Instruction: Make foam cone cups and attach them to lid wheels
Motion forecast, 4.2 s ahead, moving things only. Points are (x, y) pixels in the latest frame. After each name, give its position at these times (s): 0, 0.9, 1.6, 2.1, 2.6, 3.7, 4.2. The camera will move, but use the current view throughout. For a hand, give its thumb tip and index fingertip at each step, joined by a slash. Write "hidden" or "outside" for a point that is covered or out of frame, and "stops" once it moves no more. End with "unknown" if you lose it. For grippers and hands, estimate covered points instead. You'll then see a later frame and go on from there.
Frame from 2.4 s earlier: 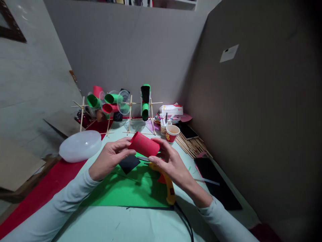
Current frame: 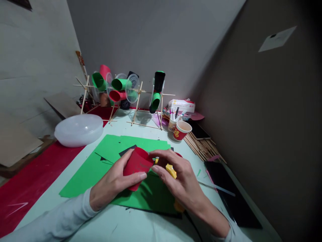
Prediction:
red foam cone cup: (137, 167) (142, 167) (171, 124) (169, 127) (155, 124) stops
left hand: (147, 168)/(142, 150) (144, 173)/(140, 151) (138, 163)/(141, 152) (138, 164)/(143, 157) (137, 167)/(144, 168) (136, 170)/(144, 173) (136, 169)/(144, 173)
right hand: (153, 166)/(150, 157) (149, 170)/(147, 171) (166, 130)/(168, 127) (170, 133)/(172, 130) (182, 131)/(181, 131) (153, 120)/(153, 114) (155, 124)/(156, 120)

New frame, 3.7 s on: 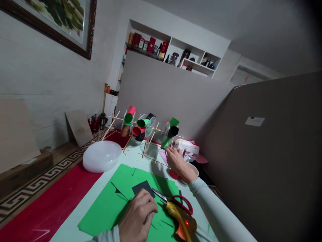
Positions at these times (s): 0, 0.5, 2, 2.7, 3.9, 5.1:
left hand: (149, 211)/(157, 216) (150, 210)/(157, 217) (146, 214)/(155, 215) (157, 211)/(156, 212) (156, 213)/(155, 215) (155, 220)/(155, 219)
right hand: (164, 157)/(164, 152) (166, 162)/(167, 158) (140, 159)/(140, 155) (138, 121)/(139, 115) (131, 151)/(131, 146) (147, 123)/(140, 121)

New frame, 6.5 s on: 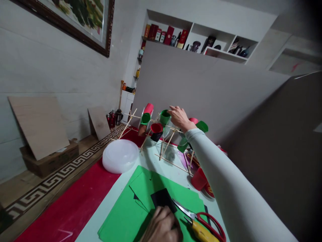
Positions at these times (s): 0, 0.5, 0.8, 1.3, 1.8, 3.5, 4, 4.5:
black foam square: (163, 201) (163, 201) (163, 201) (163, 201) (163, 201) (161, 195) (174, 212) hidden
right hand: (168, 119)/(167, 114) (175, 121)/(176, 117) unknown

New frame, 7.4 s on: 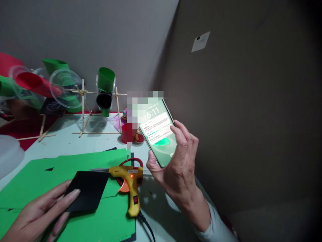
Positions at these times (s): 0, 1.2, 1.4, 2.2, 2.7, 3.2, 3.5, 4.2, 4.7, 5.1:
black foam square: hidden hidden (81, 185) (64, 200) (63, 203) (57, 207) stops
yellow hot glue gun: (131, 180) (131, 180) (131, 180) (131, 180) (131, 180) (123, 181) (124, 180) (128, 172) (136, 170) (134, 169)
smartphone: (157, 132) (158, 129) (165, 123) (161, 129) (156, 130) (159, 131) stops
green foam strip: hidden hidden hidden (53, 180) (53, 180) (53, 180) (53, 180) (53, 180) (60, 191) (53, 202)
right hand: (154, 150)/(169, 126) (153, 148)/(171, 124) (161, 141)/(174, 122) (156, 134)/(163, 129) (151, 137)/(155, 134) (126, 174)/(139, 178) (124, 189)/(130, 167) (131, 174)/(141, 160) (140, 170)/(146, 161) (140, 168)/(147, 160)

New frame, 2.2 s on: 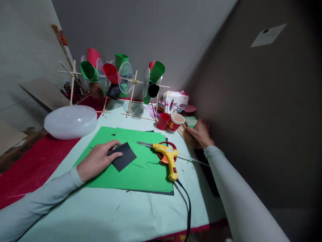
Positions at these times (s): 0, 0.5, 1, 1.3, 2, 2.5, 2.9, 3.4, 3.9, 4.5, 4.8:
yellow hot glue gun: (169, 156) (169, 156) (167, 153) (166, 153) (176, 146) (178, 148) (178, 147) (172, 147) stops
red-handled scissors: (160, 147) (160, 147) (160, 147) (160, 147) (160, 147) (160, 147) (160, 147) (156, 147) (157, 145) (143, 127) (123, 123)
green foam strip: (132, 138) (132, 138) (132, 138) (132, 138) (132, 138) (132, 146) (132, 150) (126, 132) (101, 154) (115, 170) (112, 171)
left hand: (124, 151)/(122, 147) (118, 150)/(119, 148) (121, 139)/(123, 126) (126, 138)/(124, 129) (119, 134)/(118, 133) (129, 145)/(128, 142) (128, 141)/(123, 141) (122, 122)/(119, 121) (108, 135)/(107, 134) (125, 159)/(128, 160) (126, 161)/(130, 162)
right hand: (188, 126)/(195, 123) (186, 127)/(188, 125) (168, 149)/(176, 156) (164, 160)/(168, 147) (174, 150)/(179, 143) (175, 151)/(181, 146) (175, 149)/(181, 145) (166, 151)/(163, 151) (165, 151)/(160, 147) (145, 131)/(145, 126) (122, 123)/(124, 119)

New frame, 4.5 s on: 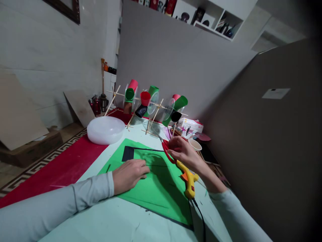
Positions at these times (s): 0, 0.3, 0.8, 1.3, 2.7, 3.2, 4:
red-handled scissors: (166, 146) (145, 139) (142, 137) stops
green foam strip: (137, 183) (135, 184) (135, 183) (130, 188) (127, 191) stops
stacked green and black foam sheets: (144, 158) (144, 158) (144, 158) (145, 160) (146, 148) (147, 165) (166, 144)
left hand: (145, 174)/(146, 176) (146, 176)/(149, 178) (144, 177)/(148, 179) (148, 226)/(154, 204) (156, 228)/(162, 203) (157, 232)/(162, 203) (158, 228)/(156, 215)
right hand: (168, 150)/(168, 145) (144, 139)/(146, 136) (151, 161)/(147, 151) (152, 169)/(148, 151) (147, 146)/(146, 141) (145, 167)/(144, 155) (165, 151)/(163, 145)

